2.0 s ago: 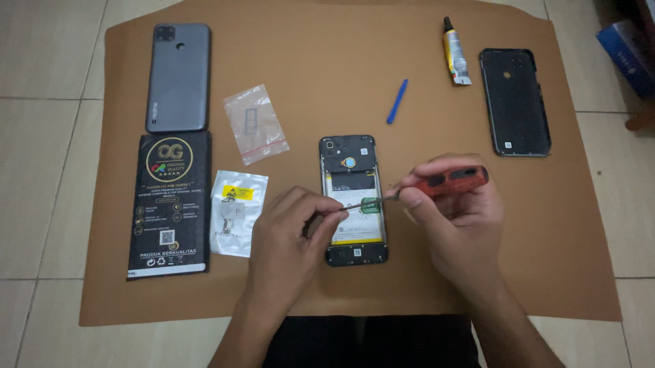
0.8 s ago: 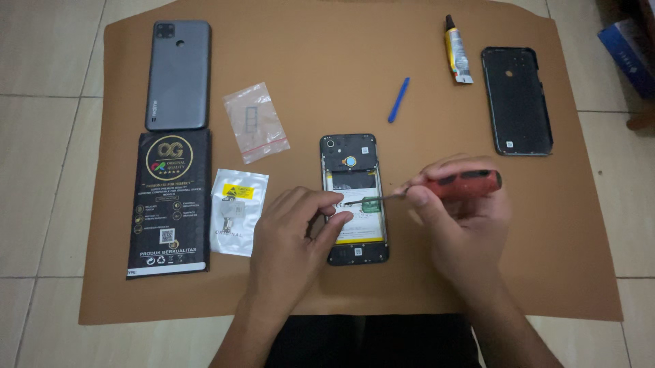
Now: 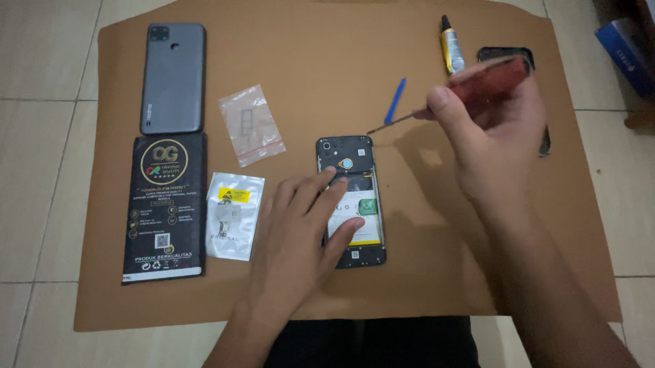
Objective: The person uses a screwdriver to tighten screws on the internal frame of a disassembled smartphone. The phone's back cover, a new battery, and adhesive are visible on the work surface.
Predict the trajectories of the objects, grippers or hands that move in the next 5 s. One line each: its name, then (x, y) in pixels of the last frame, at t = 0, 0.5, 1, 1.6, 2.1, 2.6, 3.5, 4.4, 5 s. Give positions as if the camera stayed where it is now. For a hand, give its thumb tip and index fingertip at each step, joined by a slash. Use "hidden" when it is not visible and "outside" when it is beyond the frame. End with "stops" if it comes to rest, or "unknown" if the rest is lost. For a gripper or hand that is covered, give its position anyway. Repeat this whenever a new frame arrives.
red-handled screwdriver: (463, 94) (452, 91) (443, 95) (441, 97) (435, 99) (416, 99) (391, 79) (383, 79) (384, 77)
left hand: (361, 223)/(342, 180) (383, 204)/(356, 158) (383, 205)/(355, 158) (382, 201)/(356, 157) (381, 202)/(356, 157) (370, 192)/(354, 154) (371, 121)/(368, 120) (371, 126)/(366, 126) (369, 127)/(367, 126)
right hand: (440, 93)/(461, 81) (427, 94)/(446, 85) (418, 97)/(435, 86) (414, 103)/(433, 89) (407, 105)/(428, 92) (386, 108)/(407, 87) (379, 106)/(391, 78) (389, 102)/(380, 69) (377, 104)/(380, 73)

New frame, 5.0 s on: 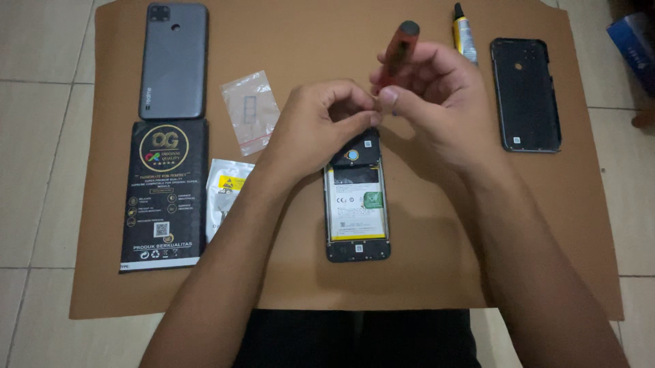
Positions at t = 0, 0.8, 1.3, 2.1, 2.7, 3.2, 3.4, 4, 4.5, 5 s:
red-handled screwdriver: (393, 65) (395, 66) (387, 67) (408, 68) (400, 71) (402, 66) (396, 69) (396, 67) (393, 74) (394, 76)
right hand: (384, 94)/(388, 61) (387, 98)/(383, 62) (384, 97)/(383, 64) (380, 94)/(387, 62) (383, 96)/(379, 64) (387, 92)/(387, 60) (377, 95)/(391, 75) (380, 94)/(392, 71) (383, 99)/(387, 68) (381, 101)/(385, 73)

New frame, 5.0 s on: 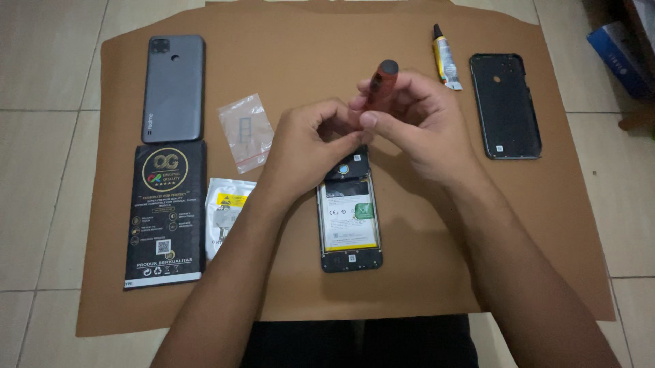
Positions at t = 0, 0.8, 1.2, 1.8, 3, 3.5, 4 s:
red-handled screwdriver: (378, 96) (377, 92) (375, 89) (377, 90) (391, 82) (477, 142) (470, 157)
left hand: (364, 134)/(362, 130) (367, 132)/(358, 133) (365, 131)/(358, 131) (367, 130)/(359, 132) (365, 131)/(364, 128) (350, 104)/(348, 110) (362, 162)/(363, 154)
right hand: (367, 119)/(369, 93) (367, 119)/(370, 90) (375, 117)/(374, 89) (369, 117)/(377, 89) (377, 104)/(390, 83) (464, 139)/(477, 128) (468, 155)/(476, 145)

